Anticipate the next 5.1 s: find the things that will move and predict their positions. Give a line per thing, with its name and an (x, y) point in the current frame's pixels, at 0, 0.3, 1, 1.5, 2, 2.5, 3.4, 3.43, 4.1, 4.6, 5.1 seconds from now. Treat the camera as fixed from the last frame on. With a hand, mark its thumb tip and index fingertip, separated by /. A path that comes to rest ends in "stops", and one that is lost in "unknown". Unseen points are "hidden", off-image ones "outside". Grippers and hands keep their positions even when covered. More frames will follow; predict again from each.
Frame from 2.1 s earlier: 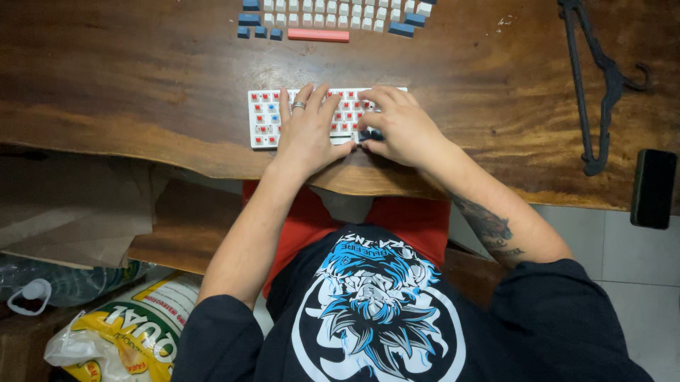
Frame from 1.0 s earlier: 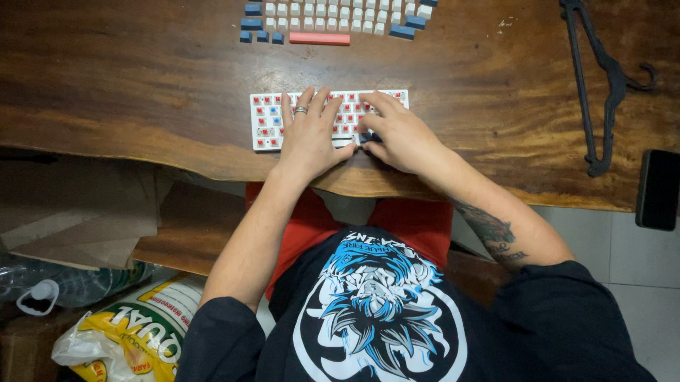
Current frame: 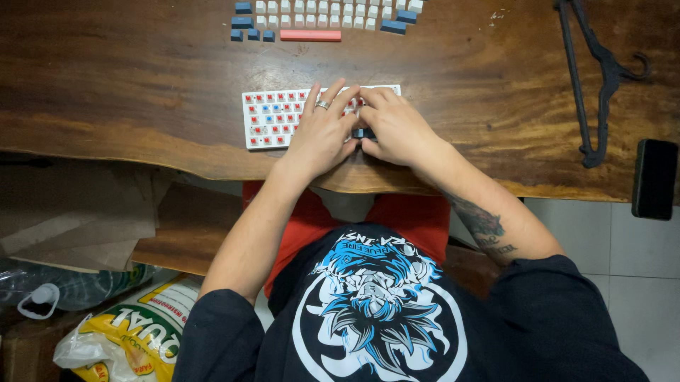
left hand: (355, 144)/(359, 118) (354, 144)/(359, 127) (355, 143)/(355, 130) (354, 145)/(358, 126) (354, 144)/(351, 115) (348, 144)/(348, 116) (350, 145)/(350, 116) (351, 145)/(350, 116) (350, 144)/(343, 123) (350, 145)/(340, 129) (349, 145)/(341, 128)
right hand: (364, 142)/(363, 120) (362, 143)/(367, 124) (364, 141)/(368, 127) (364, 141)/(369, 129) (363, 141)/(365, 130) (361, 142)/(352, 130) (361, 141)/(354, 127) (361, 141)/(354, 127) (363, 135)/(353, 116) (362, 146)/(355, 119) (361, 147)/(357, 125)

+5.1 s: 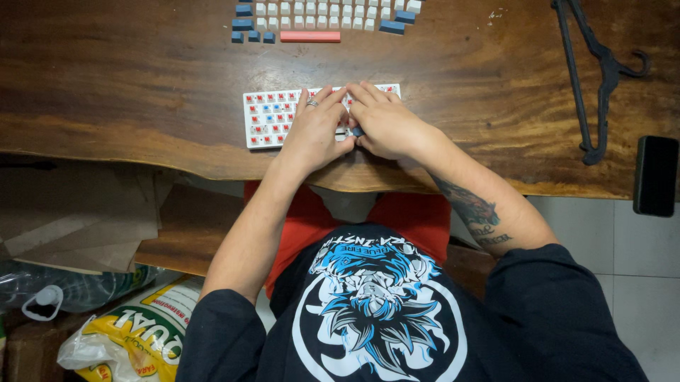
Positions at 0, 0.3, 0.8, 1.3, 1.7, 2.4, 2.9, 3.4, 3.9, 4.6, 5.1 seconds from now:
small blue keycap: (356, 132) (356, 131) (357, 130) (358, 127) (358, 124) (362, 121) (362, 46) (350, 32) stops
left hand: (350, 140)/(341, 123) (349, 140)/(341, 124) (349, 140)/(344, 119) (353, 138)/(347, 118) (353, 136)/(351, 122) (355, 132)/(353, 118) (349, 134)/(326, 95) (348, 143)/(321, 102) (348, 143)/(322, 102) (345, 143)/(326, 107) (345, 143)/(327, 107)
right hand: (362, 141)/(357, 120) (362, 139)/(353, 115) (361, 138)/(357, 118) (364, 140)/(360, 120) (366, 134)/(366, 121) (366, 131)/(369, 117) (367, 53)/(371, 44) (355, 37)/(359, 27) (357, 40)/(363, 26) (387, 51)/(393, 41) (396, 38)/(390, 22)

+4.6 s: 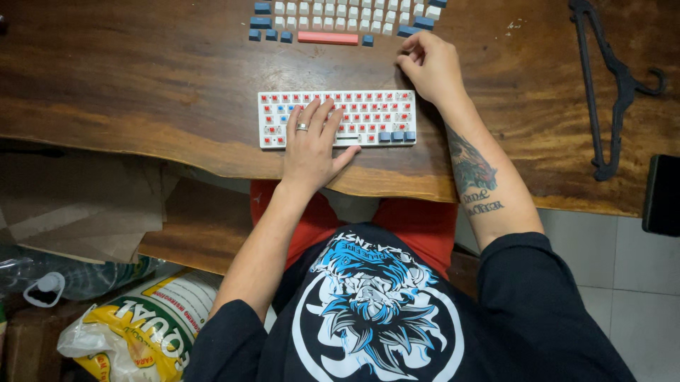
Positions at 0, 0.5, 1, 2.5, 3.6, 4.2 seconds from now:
white mechanical keyboard: (337, 119) (337, 119) (337, 119) (313, 114) stops
small blue keycap: (385, 137) (385, 137) (385, 137) (363, 128) stops
left hand: (355, 149)/(339, 113) (356, 149)/(339, 112) (352, 154)/(342, 107) (356, 139)/(355, 120) stops
right hand: (401, 58)/(408, 49) (411, 47)/(406, 30) (393, 90)/(395, 72) (368, 141)/(368, 121) stops

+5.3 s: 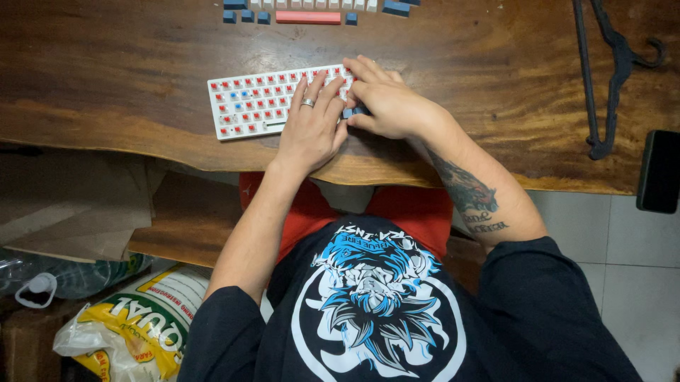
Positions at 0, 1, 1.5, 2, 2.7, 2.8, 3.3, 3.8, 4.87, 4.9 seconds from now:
small blue keycap: (348, 112) (350, 112) (350, 111) (350, 106) (357, 97) (359, 97) (371, 46) (367, 18) (368, 13) (368, 13)
left hand: (343, 123)/(344, 104) (342, 121)/(343, 102) (343, 122)/(344, 99) (342, 117)/(344, 98) (351, 107)/(348, 88) (351, 109)/(352, 90) (363, 119)/(344, 78) (362, 116)/(343, 79) (361, 119)/(347, 84) (361, 119)/(348, 85)
right hand: (353, 123)/(359, 107) (358, 118)/(355, 96) (357, 118)/(354, 97) (354, 110)/(354, 96) (364, 104)/(359, 84) (365, 103)/(360, 83) (375, 53)/(377, 38) (370, 24)/(373, 9) (384, 58)/(389, 41) (384, 59)/(388, 43)

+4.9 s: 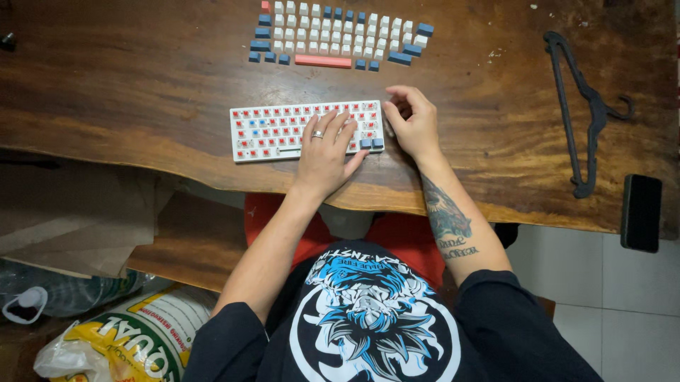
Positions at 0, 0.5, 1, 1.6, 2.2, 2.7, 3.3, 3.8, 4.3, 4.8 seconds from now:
left hand: (364, 155)/(353, 125) (361, 154)/(352, 126) (362, 155)/(353, 125) (361, 154)/(357, 134) stops
right hand: (386, 104)/(390, 91) (378, 74)/(371, 63) (378, 78)/(376, 57) (373, 147)/(368, 133) (369, 154)/(364, 138) stops

